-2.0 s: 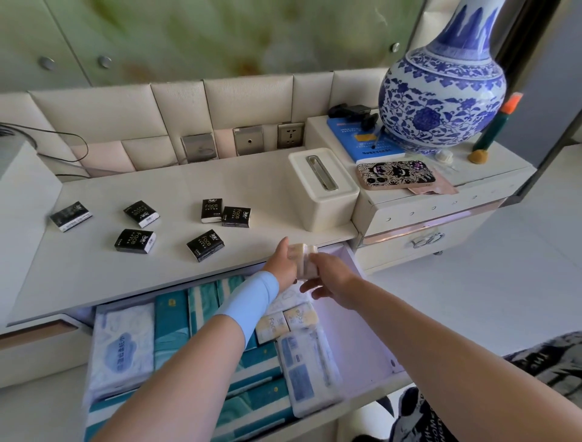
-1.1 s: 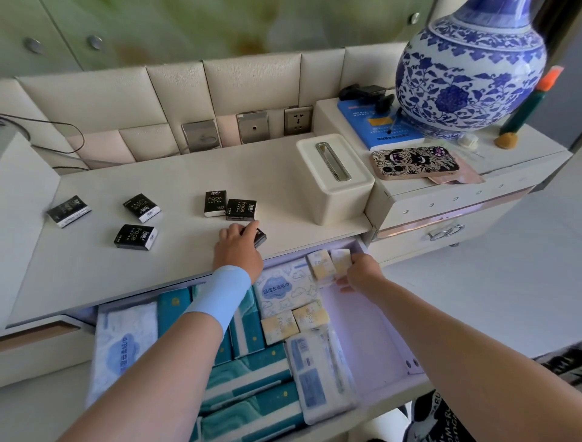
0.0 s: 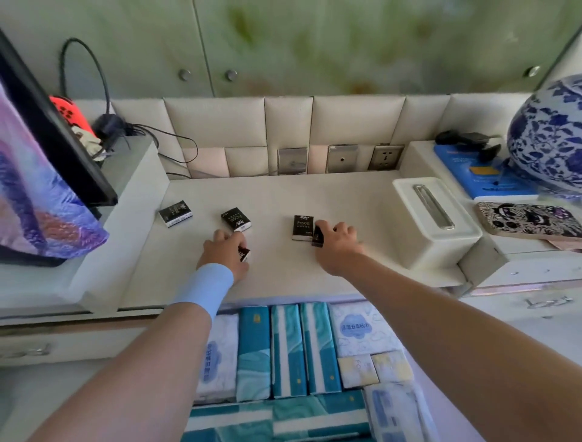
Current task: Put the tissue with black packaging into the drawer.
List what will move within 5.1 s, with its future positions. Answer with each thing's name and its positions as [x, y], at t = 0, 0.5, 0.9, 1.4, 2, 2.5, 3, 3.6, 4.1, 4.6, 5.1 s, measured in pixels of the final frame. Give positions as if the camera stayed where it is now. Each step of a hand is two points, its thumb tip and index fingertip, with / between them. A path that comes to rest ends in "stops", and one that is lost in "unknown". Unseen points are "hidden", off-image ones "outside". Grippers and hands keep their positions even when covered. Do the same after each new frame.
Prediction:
black tissue pack: hidden hidden hidden hidden hidden hidden hidden hidden [453, 325] [443, 323] [446, 335]
black tissue pack: [303, 228] [282, 218] hidden hidden hidden [423, 322] [439, 311] [425, 306] [428, 307] [424, 307] [423, 306]
black tissue pack: [240, 253] hidden hidden hidden hidden [365, 314] hidden hidden hidden hidden hidden
black tissue pack: [236, 220] [236, 220] [215, 215] [261, 247] [344, 370] [386, 378] stops
black tissue pack: [176, 213] [179, 210] [201, 222] [247, 246] [324, 331] [315, 338] stops
left hand: [244, 261]/[244, 248] [187, 225]/[185, 204] [195, 235]/[201, 221] [245, 253]/[252, 235] [314, 337]/[329, 314] [363, 312]/[368, 318] [394, 337]/[411, 322] [399, 329]/[408, 312] [403, 333]/[425, 316] [404, 330]/[411, 317] [397, 333]/[415, 317]
right hand: [321, 249]/[319, 227] [276, 228]/[284, 215] [225, 221]/[221, 211] [265, 252]/[266, 249] [352, 377]/[335, 352] [435, 344]/[433, 335] [426, 317]/[454, 324] [451, 304]/[450, 297] [456, 329]/[456, 313] [449, 330]/[437, 306] [451, 327]/[447, 317]

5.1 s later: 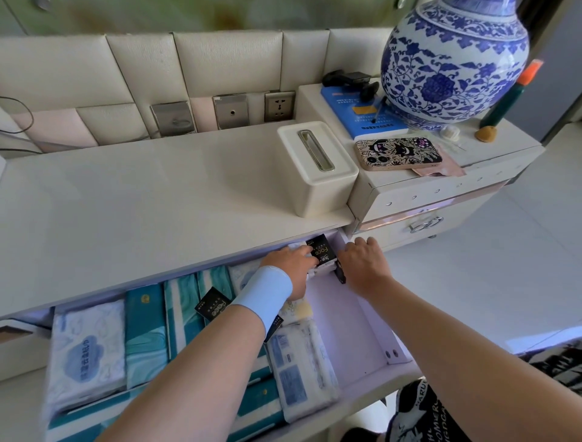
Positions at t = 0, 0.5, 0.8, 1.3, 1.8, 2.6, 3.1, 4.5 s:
black tissue pack: [340, 272] [340, 239] [324, 250] [347, 245] [340, 241] [336, 245] stops
black tissue pack: [274, 326] [274, 326] [274, 326] [274, 326] [274, 326] [250, 321] [333, 285] [273, 276]
black tissue pack: [213, 304] [213, 304] [213, 304] [213, 304] [213, 304] [229, 313] [280, 282] [246, 295]
left hand: [296, 280]/[314, 262] [303, 276]/[318, 258] [320, 239]/[315, 231] [316, 280]/[320, 261] [292, 268]/[312, 251] [220, 324]/[234, 301] [286, 295]/[280, 271] [250, 304]/[251, 272]
right hand: [345, 263]/[342, 255] [348, 254]/[337, 240] [314, 265]/[304, 244] [350, 253]/[359, 263] [350, 257]/[348, 236] [238, 336]/[255, 308] [329, 276]/[334, 277] [272, 262]/[279, 272]

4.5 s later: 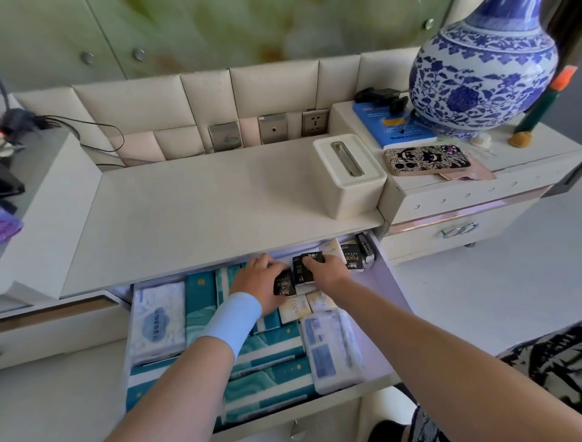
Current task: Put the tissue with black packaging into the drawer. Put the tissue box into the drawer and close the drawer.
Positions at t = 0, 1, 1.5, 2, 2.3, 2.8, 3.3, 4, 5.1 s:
black tissue pack: [307, 268] [304, 266] [298, 260] [293, 254] [295, 257] [298, 261] stops
white tissue box: [348, 174] [348, 174] [348, 174] [348, 174] [348, 174] [345, 167] [331, 178] [358, 248] [389, 324]
left hand: [287, 292]/[288, 265] [284, 299]/[293, 276] [312, 275]/[321, 257] [333, 271]/[341, 258] [331, 250]/[341, 243] [322, 197]/[320, 173] [314, 177]/[295, 166] [340, 247]/[314, 209] [349, 305]/[342, 280]
right hand: [307, 256]/[313, 267] [321, 281]/[311, 259] [356, 274]/[352, 248] [366, 269]/[368, 242] [380, 250]/[374, 231] [350, 204]/[347, 175] [341, 183]/[340, 177] [359, 228]/[372, 221] [403, 292]/[384, 270]

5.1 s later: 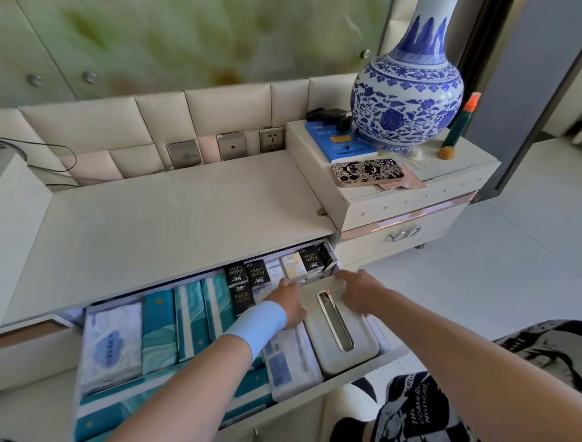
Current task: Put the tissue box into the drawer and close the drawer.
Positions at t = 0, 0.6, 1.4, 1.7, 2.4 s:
white tissue box: [336, 323] [298, 285] [298, 285] [298, 285] hidden
white drawer: [232, 344] [232, 344] [222, 313] [223, 299] [223, 289]
left hand: [304, 309]/[298, 286] [287, 341]/[285, 307] [227, 358]/[219, 339] [192, 329]/[197, 345] [156, 285]/[161, 291]
right hand: [352, 293]/[337, 274] [294, 358]/[284, 321] [273, 341]/[284, 294] [282, 308]/[287, 315] [262, 260]/[256, 264]

